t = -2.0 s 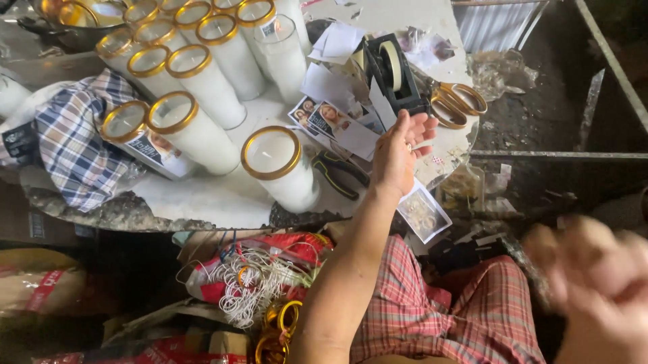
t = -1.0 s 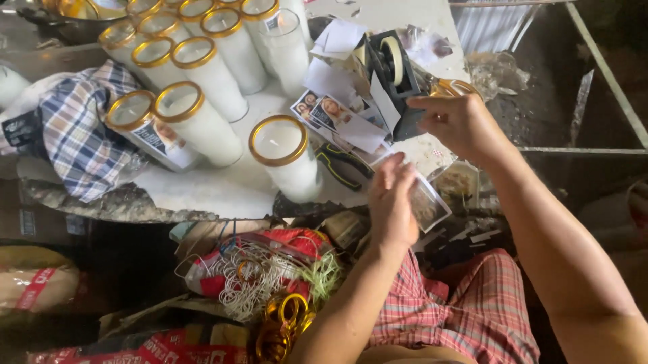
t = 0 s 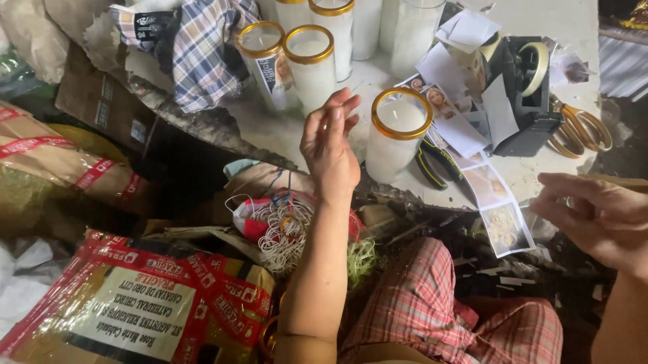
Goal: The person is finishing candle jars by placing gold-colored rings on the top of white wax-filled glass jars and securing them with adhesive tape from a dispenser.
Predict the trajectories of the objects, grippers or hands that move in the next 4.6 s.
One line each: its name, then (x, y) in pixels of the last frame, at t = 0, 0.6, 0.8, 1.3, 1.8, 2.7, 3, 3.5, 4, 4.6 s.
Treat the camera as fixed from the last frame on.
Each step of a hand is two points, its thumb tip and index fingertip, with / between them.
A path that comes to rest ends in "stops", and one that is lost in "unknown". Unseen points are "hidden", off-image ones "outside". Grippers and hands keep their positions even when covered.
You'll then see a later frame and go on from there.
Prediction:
white candle jar with gold ring: (395, 135) (395, 135) (395, 135) (407, 134) (384, 144) (382, 137) (379, 137) (394, 136) (398, 136) (401, 131)
left hand: (335, 111)/(336, 107) (383, 90)/(369, 79) (414, 148)/(379, 88) (431, 149)/(388, 92) (387, 166)/(356, 108) (389, 183)/(385, 112) (405, 147)/(353, 105) (418, 148)/(381, 99) (424, 167)/(382, 91) (421, 151)/(383, 93)
right hand: (540, 220)/(536, 175) (517, 208)/(523, 186) (483, 267)/(489, 254) (528, 146)/(546, 156) (429, 124)/(416, 114) (410, 137)/(402, 123) (409, 158)/(405, 141) (440, 115)/(443, 103) (431, 121)/(426, 111) (403, 150)/(416, 86)

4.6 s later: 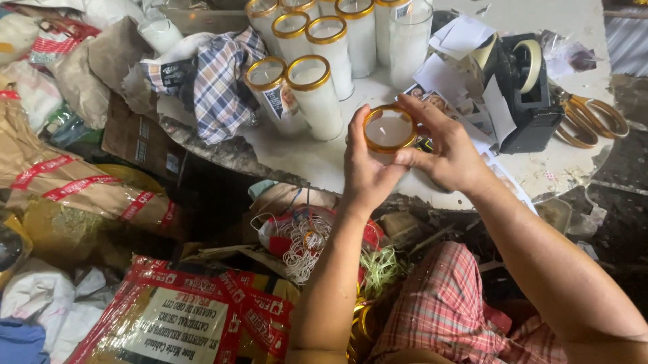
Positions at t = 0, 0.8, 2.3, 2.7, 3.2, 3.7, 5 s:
white candle jar with gold ring: (389, 142) (390, 150) (390, 150) (390, 150) (390, 150) (395, 139) (391, 161)
left hand: (411, 158)/(369, 109) (553, 192)/(544, 153) (485, 183)/(485, 181) (324, 149)/(324, 140) (372, 107)/(369, 97) (423, 147)/(363, 109) (408, 185)/(381, 115)
right hand: (391, 159)/(397, 100) (547, 99)/(563, 82) (498, 184)/(485, 162) (498, 218)/(498, 194) (488, 205)/(489, 182) (454, 253)/(451, 244) (421, 142)/(432, 144)

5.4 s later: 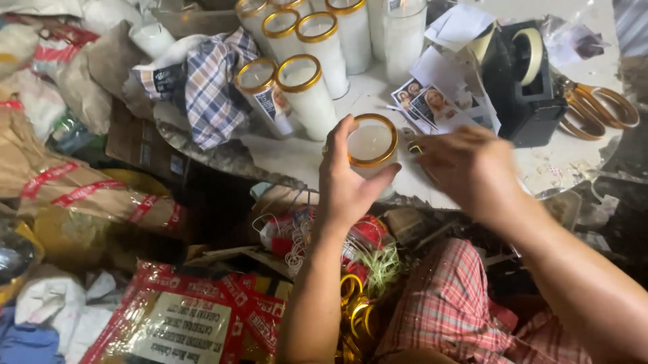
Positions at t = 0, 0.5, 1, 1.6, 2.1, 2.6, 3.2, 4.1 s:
white candle jar with gold ring: (371, 154) (370, 151) (372, 145) (372, 141) (331, 119) (348, 89) (347, 84) (347, 84)
white candle jar without ring: (405, 40) (405, 40) (405, 40) (405, 40) (405, 40) (405, 40) (405, 28) (365, 138)
left hand: (396, 167)/(347, 115) (383, 170)/(354, 105) (394, 162)/(346, 104) (402, 175)/(340, 121) (353, 147)/(316, 128) (359, 117)/(334, 102) (432, 34)/(378, 11) (381, 151)/(336, 116)
right hand: (411, 161)/(408, 150) (397, 128)/(398, 109) (397, 119)/(386, 107) (407, 153)/(409, 115) (455, 313)/(453, 289) (481, 292)/(478, 287) (480, 288)/(476, 285) (487, 303)/(483, 295)

